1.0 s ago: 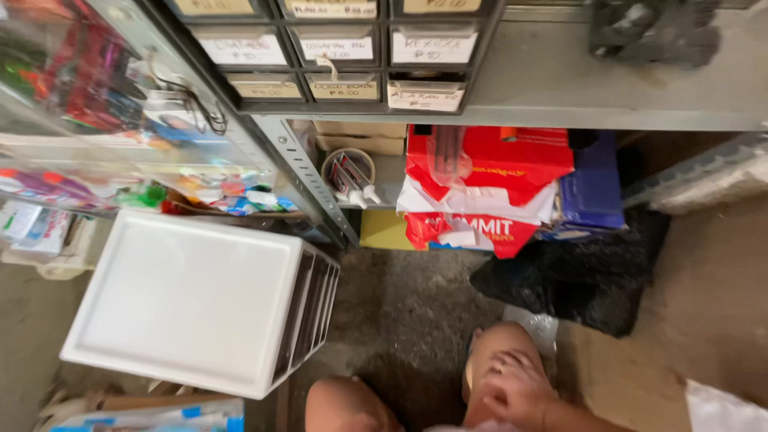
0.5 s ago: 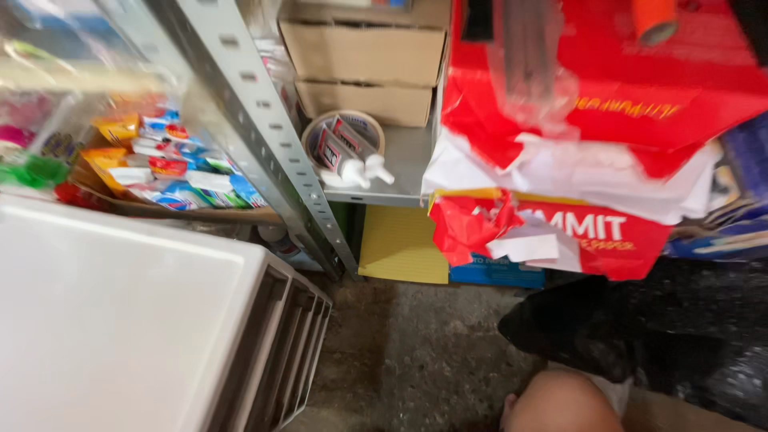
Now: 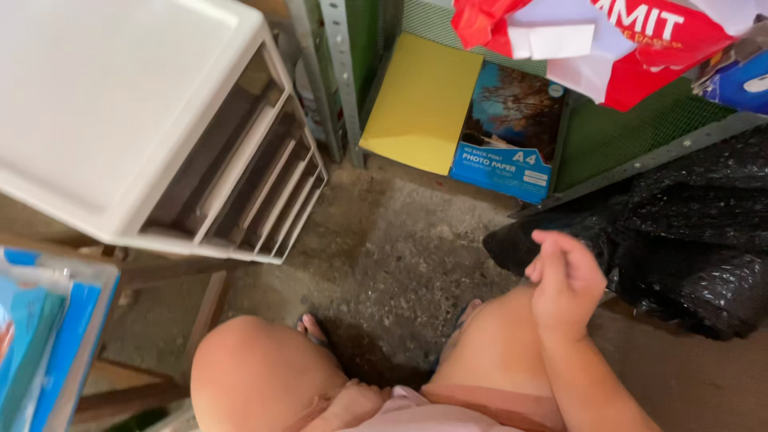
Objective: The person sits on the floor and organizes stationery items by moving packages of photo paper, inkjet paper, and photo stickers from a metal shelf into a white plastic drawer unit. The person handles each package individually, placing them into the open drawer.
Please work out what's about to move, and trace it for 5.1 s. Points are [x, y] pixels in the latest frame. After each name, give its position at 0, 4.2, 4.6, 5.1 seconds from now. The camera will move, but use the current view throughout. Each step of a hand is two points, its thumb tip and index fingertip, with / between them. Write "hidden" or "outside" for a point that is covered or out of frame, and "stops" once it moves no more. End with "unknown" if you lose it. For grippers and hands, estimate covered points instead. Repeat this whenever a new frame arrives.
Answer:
left hand: [391, 404]/[390, 403] [366, 326]/[370, 285] [394, 319]/[384, 284] [376, 325]/[381, 310]
right hand: [553, 250]/[539, 244] outside/[741, 267] [370, 194]/[356, 190] [319, 217]/[320, 221]

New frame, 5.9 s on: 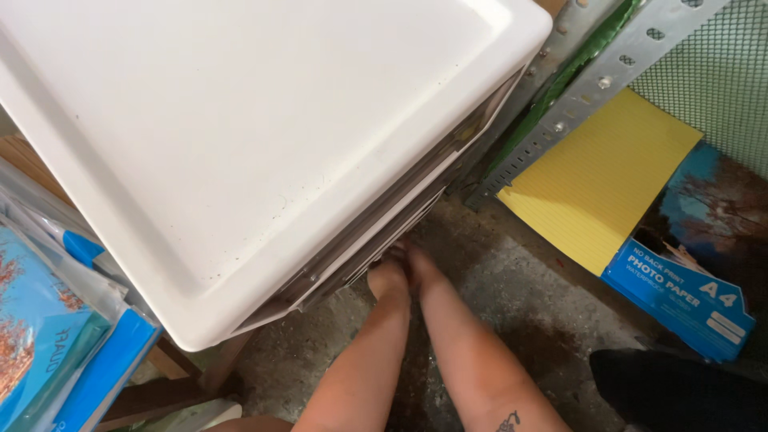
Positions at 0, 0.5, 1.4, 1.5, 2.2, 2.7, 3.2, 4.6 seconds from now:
smoky transparent plastic drawer: [390, 246] [394, 252] [430, 271] [431, 272] [433, 272] [422, 280] stops
blue A4 photo paper pack: [702, 246] [702, 246] [702, 246] [702, 246] [702, 246] [709, 245] [699, 248] [741, 245]
left hand: [407, 284]/[403, 284] [430, 262]/[424, 269] [481, 330]/[478, 336] [480, 331]/[478, 338] [484, 337]/[473, 335] [670, 308]/[624, 270] [655, 293]/[616, 260] [639, 267]/[620, 248]
right hand: [395, 236]/[383, 241] [429, 259]/[412, 260] [478, 321]/[465, 313] [485, 322]/[471, 314] [654, 306]/[646, 301] [689, 310]/[680, 316] [711, 315]/[686, 316] outside

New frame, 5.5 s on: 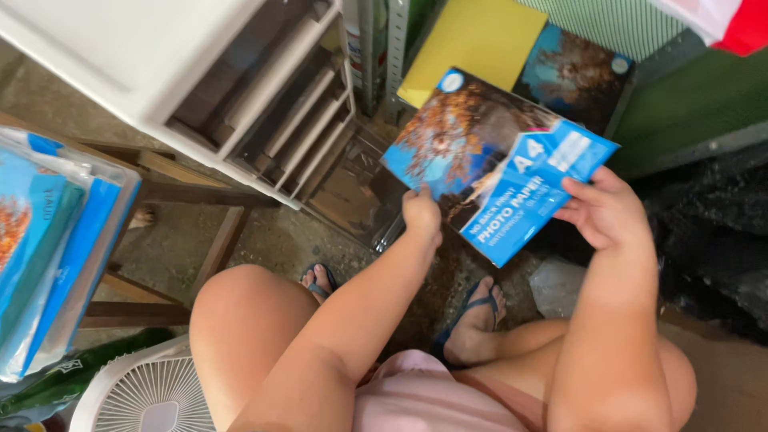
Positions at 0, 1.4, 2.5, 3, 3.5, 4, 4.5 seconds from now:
blue A4 photo paper pack: [494, 162] [364, 180] [364, 190] [363, 190] [349, 187] stops
left hand: [422, 183]/[419, 189] [360, 181]/[316, 180] [352, 201]/[339, 172] [375, 209]/[350, 181] [469, 164]/[459, 166] [523, 149]/[533, 138] [515, 161]/[521, 141]
right hand: [563, 187]/[566, 174] [391, 179]/[403, 173] [408, 198]/[431, 197] [405, 194]/[428, 193] [471, 155]/[473, 151] [548, 158]/[552, 169] [562, 161]/[549, 170]

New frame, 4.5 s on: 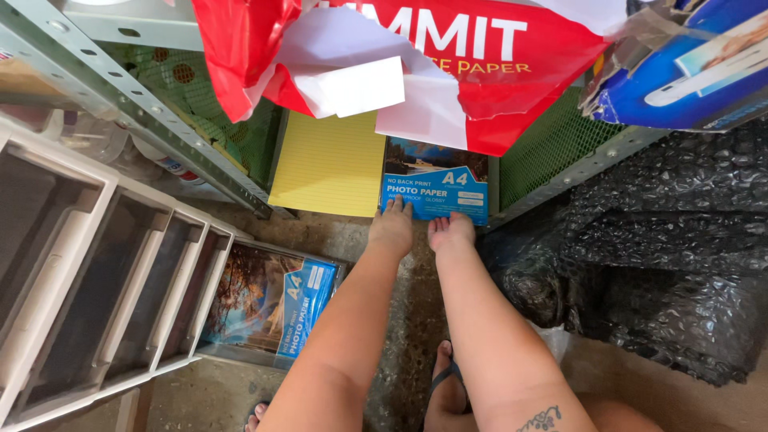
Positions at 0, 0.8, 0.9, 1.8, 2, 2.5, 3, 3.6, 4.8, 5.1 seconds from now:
blue A4 photo paper pack: [437, 166] [440, 171] [439, 170] [444, 161] [444, 159] [411, 179] [339, 276] [273, 308] stops
left hand: [412, 232]/[412, 208] [411, 240]/[415, 214] [411, 244]/[418, 213] [422, 238]/[423, 206] [422, 215]/[425, 206] [359, 232]/[346, 232] [315, 341]/[303, 337] [243, 328]/[236, 339] [266, 318]/[237, 300] [278, 346]/[254, 307]
right hand: [459, 213]/[454, 221] [475, 205]/[489, 219] [479, 207]/[489, 218] [466, 189]/[484, 189] [469, 196]/[483, 184] [469, 219]/[473, 206] [389, 281]/[387, 269] [308, 306]/[310, 292] [290, 324]/[299, 306] [302, 317]/[308, 301]

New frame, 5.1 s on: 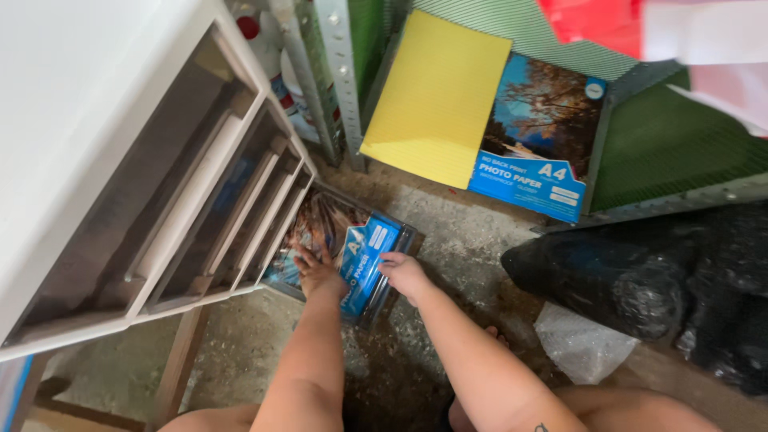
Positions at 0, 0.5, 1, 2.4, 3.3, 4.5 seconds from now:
blue A4 photo paper pack: [540, 134] [540, 134] [540, 134] [560, 152] [555, 163] [354, 256]
left hand: [339, 291]/[321, 249] [389, 256]/[364, 254] [513, 199]/[517, 193] [529, 188]/[532, 190] [517, 231]/[511, 206] [297, 270]/[290, 288]
right hand: [374, 270]/[378, 256] [493, 210]/[497, 206] [553, 203]/[567, 217] [582, 175]/[587, 181] [588, 210]/[591, 201] [399, 262]/[400, 250]

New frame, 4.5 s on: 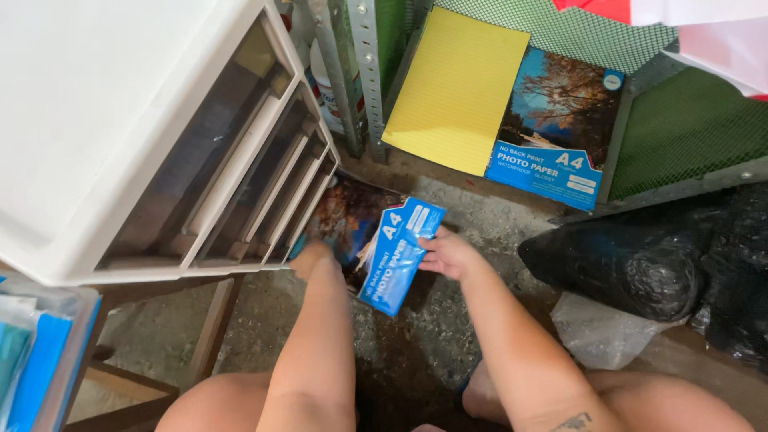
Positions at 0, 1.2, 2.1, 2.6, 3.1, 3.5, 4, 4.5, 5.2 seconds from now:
blue A4 photo paper pack: [370, 238] [355, 233] [360, 237] [360, 237] [360, 237] [360, 237] [360, 237] [360, 237] hidden
blue A4 photo paper pack: [557, 126] [557, 126] [557, 126] [557, 126] [568, 162] [579, 152] [593, 136] [601, 141] [403, 245]
left hand: [316, 250]/[309, 267] [365, 257]/[336, 227] [511, 178]/[518, 171] [528, 211]/[535, 182] [526, 211]/[533, 182] [533, 185]/[544, 170] [551, 171]/[571, 154] [598, 241]/[587, 206] [424, 226]/[398, 214]
right hand: [411, 243]/[413, 233] [438, 232]/[439, 235] [554, 193]/[547, 199] [561, 208]/[551, 208] [567, 200]/[574, 202] [601, 168]/[588, 179] [602, 141]/[610, 142] [629, 182]/[633, 176] [465, 234]/[467, 229]

